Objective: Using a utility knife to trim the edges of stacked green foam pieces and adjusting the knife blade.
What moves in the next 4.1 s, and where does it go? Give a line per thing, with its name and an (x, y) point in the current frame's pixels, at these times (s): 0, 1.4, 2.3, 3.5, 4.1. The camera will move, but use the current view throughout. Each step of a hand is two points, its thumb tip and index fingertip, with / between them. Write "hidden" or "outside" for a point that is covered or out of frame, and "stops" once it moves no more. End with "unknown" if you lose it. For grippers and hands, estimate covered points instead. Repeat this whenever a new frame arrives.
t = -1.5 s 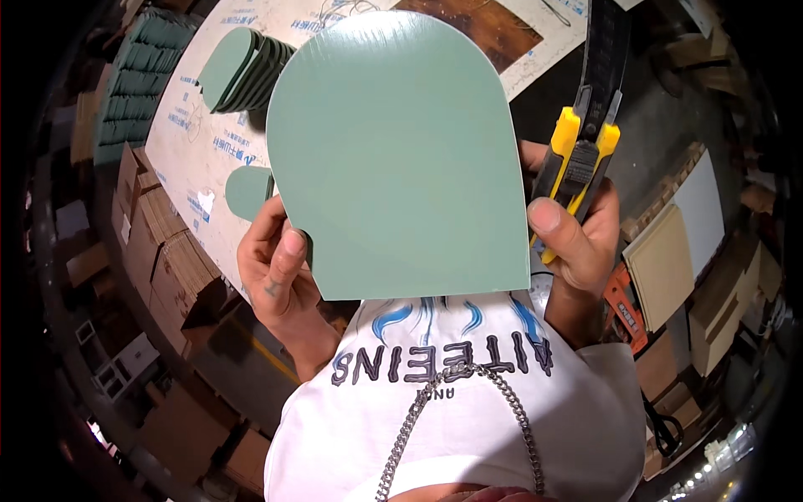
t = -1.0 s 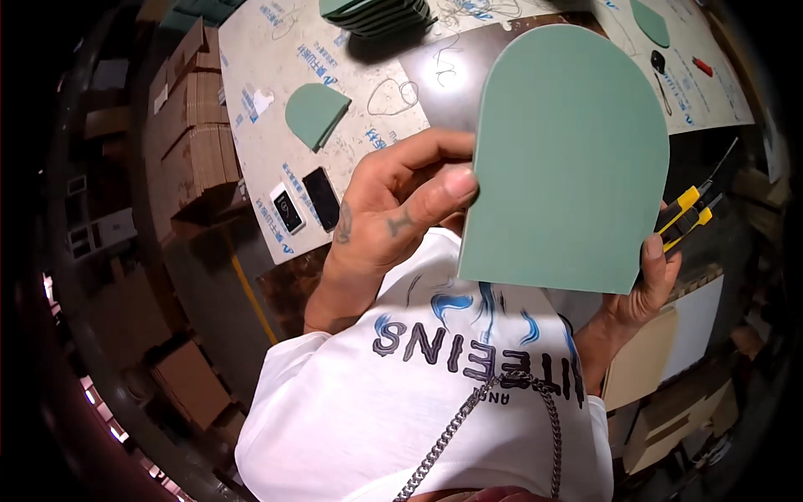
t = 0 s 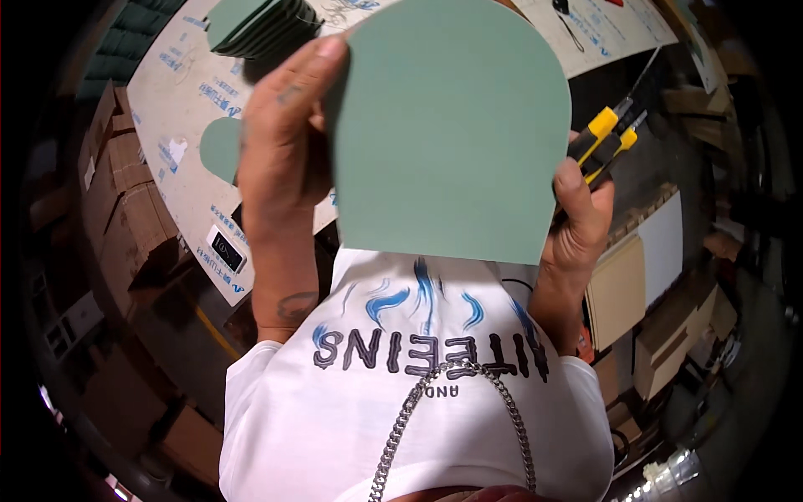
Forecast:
yellow and black utility knife: (605, 138) outside outside (513, 202) (502, 240)
arch-shaped green foam piece: (449, 132) (416, 20) outside outside outside
arch-shaped green foam piece: (235, 16) (235, 16) (243, 27) (361, 90) (454, 204)
dark brown wooden board: (434, 42) (434, 42) (434, 42) (434, 42) (430, 61)
left hand: (324, 46)/(371, 32) outside (226, 54)/(229, 64) (312, 52)/(320, 56) (395, 62)/(368, 32)
right hand: (567, 171)/(549, 127) (475, 10)/(464, 10) outside (503, 181)/(500, 185) (477, 228)/(487, 233)

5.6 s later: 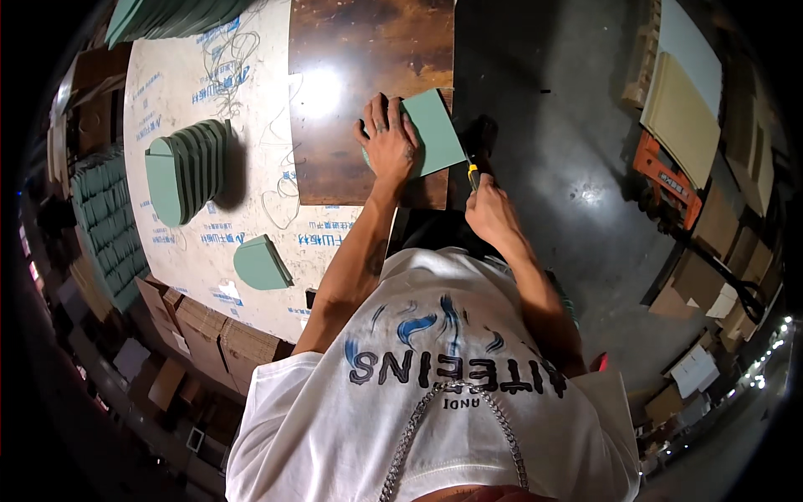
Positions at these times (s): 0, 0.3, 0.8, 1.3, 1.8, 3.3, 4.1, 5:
yellow and black utility knife: (473, 173) (473, 176) (473, 176) (454, 198) (476, 152) (473, 141) (483, 159) (474, 125)
arch-shaped green foam piece: (418, 134) (417, 139) (420, 134) (408, 142) (415, 146) (415, 106) stops
left hand: (405, 119)/(396, 98) (404, 121)/(395, 102) (402, 118)/(394, 99) (396, 121)/(388, 103) (410, 124)/(382, 115) (424, 102)/(391, 76) stops
right hand: (475, 195)/(482, 188) (471, 194)/(485, 193) (469, 194)/(482, 194) (459, 209)/(465, 200) (458, 159)/(460, 151) (473, 158)/(481, 153) (483, 178)/(496, 172) (462, 130)/(462, 125)

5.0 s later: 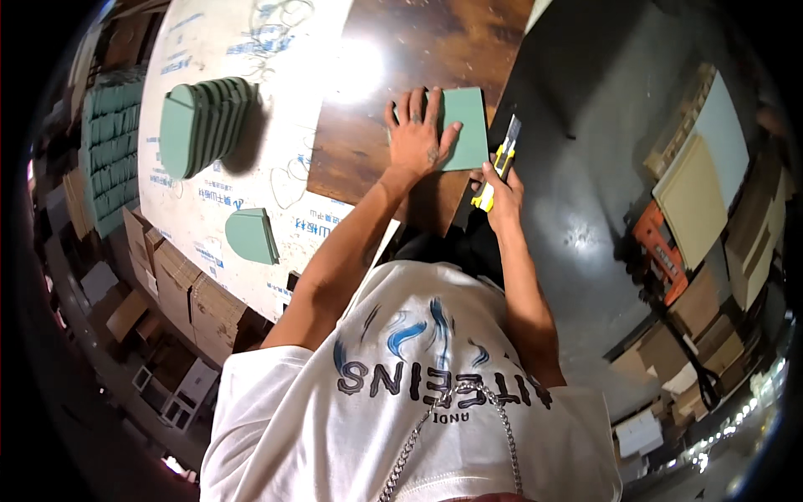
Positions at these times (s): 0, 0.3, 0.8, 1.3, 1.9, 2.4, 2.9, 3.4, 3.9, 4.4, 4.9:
yellow and black utility knife: (498, 163) (491, 148) (530, 115) (501, 57) (482, 70) (496, 70) (468, 47) (462, 48) (462, 45) (483, 40) (455, 16)
arch-shaped green foam piece: (445, 129) (446, 124) (472, 127) (400, 55) (411, 47) (416, 54) (411, 54) (398, 60) (398, 62) (400, 52) (399, 49)
left hand: (456, 125)/(434, 90) (452, 121)/(416, 95) (450, 115)/(431, 96) (382, 118)/(388, 88) (384, 30)/(359, 23) (374, 35)/(354, 25) (373, 42)/(357, 31) (388, 35)/(361, 20) (390, 51)/(355, 51) (375, 37)/(354, 29) (375, 53)/(365, 33)
right hand: (485, 165)/(487, 159) (475, 151)/(478, 151) (510, 115)/(517, 108) (489, 63)/(487, 59) (500, 92)/(491, 63) (511, 91)/(499, 63) (490, 61)/(474, 40) (483, 57)/(465, 37) (483, 61)/(464, 34) (502, 52)/(486, 31) (478, 24)/(451, 4)

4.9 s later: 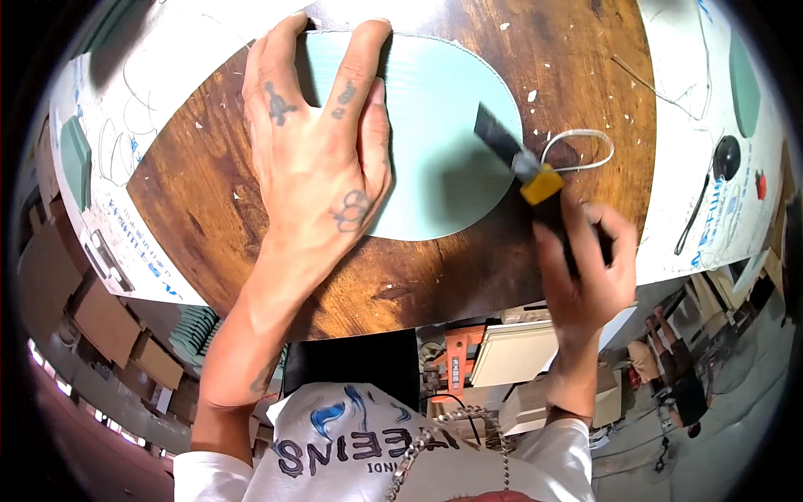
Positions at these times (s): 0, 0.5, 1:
yellow and black utility knife: (541, 188) (530, 251) (544, 214)
arch-shaped green foam piece: (404, 136) (424, 144) (409, 133)
left hand: (365, 87)/(401, 32) (451, 91)/(413, 11) (403, 114)/(367, 49)
right hand: (539, 227)/(567, 188) (527, 280)/(547, 254) (540, 245)/(566, 213)

